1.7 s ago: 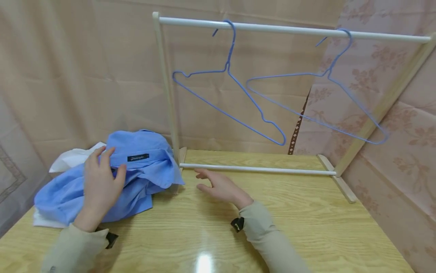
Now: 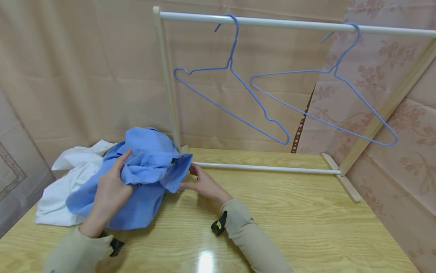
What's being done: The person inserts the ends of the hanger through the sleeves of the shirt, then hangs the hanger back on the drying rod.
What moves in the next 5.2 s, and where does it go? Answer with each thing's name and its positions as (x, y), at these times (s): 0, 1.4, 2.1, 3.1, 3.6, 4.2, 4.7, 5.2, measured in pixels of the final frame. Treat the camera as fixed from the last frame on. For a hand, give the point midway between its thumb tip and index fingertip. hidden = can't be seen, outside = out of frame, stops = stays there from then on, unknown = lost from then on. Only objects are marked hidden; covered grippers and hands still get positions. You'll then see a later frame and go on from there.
light blue collared shirt: (140, 182) (148, 206) (146, 206) (180, 214) (182, 216) (185, 218) (184, 222) (185, 224)
left hand: (129, 166) (142, 180) (131, 167) (165, 178) (168, 180) (172, 197) (168, 185) (167, 184)
right hand: (185, 172) (179, 184) (206, 174) (250, 160) (247, 152) (244, 156) (239, 165) (233, 177)

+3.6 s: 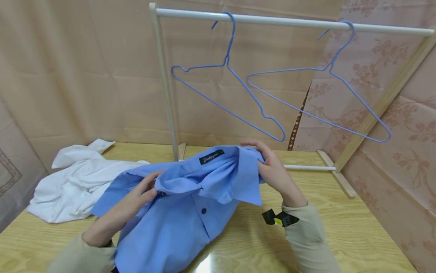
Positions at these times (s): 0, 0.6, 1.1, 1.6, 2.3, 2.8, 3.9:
light blue collared shirt: (181, 211) (183, 214) (182, 217) (183, 218) (181, 217) (179, 221) (202, 207)
left hand: (166, 178) (169, 194) (165, 183) (164, 181) (157, 183) (161, 188) (187, 163)
right hand: (244, 150) (241, 153) (236, 163) (230, 174) (221, 177) (217, 183) (246, 168)

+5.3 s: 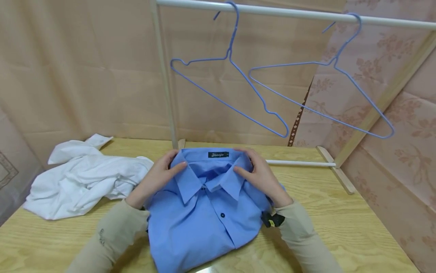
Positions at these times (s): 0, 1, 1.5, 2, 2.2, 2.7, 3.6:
right hand: (236, 158) (242, 165) (243, 154) (243, 158) (240, 158) (242, 141) (243, 59)

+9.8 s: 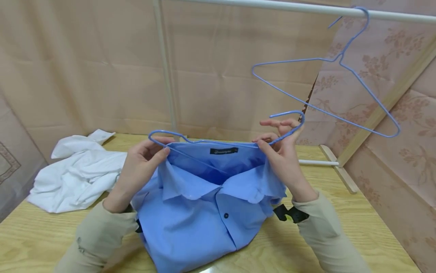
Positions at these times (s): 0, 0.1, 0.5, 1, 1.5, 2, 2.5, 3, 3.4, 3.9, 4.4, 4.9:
light blue collared shirt: (204, 212) (205, 212) (207, 213) (207, 210) (211, 212) (213, 211) (213, 206) (217, 202) (217, 204) (218, 203) (220, 202) (221, 199)
blue wire hanger with notched shoulders: (262, 145) (265, 146) (275, 151) (274, 155) (271, 158) (276, 152) (272, 146) (259, 136) (248, 141) (239, 138) (240, 130) (255, 126)
left hand: (172, 146) (171, 147) (169, 146) (165, 147) (181, 154) (186, 157) (189, 154) (208, 148) (208, 151) (199, 151) (202, 146) (181, 143)
right hand: (273, 132) (275, 133) (278, 141) (277, 144) (271, 145) (280, 139) (273, 131) (256, 121) (257, 127) (266, 150) (265, 144) (278, 141)

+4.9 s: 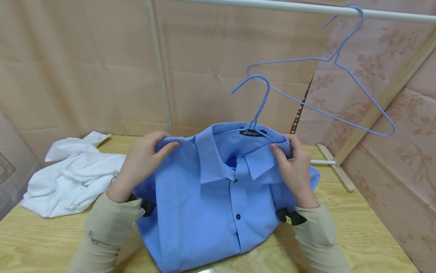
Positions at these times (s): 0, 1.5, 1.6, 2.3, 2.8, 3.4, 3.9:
light blue collared shirt: (218, 201) (216, 203) (216, 204) (216, 199) (217, 199) (223, 189) (234, 177)
blue wire hanger with notched shoulders: (251, 127) (246, 130) (244, 128) (233, 115) (232, 117) (250, 104) (269, 93)
left hand: (177, 145) (179, 146) (178, 146) (167, 143) (173, 140) (165, 130) (175, 136)
right hand: (274, 141) (271, 148) (271, 149) (286, 151) (288, 158) (306, 154) (320, 149)

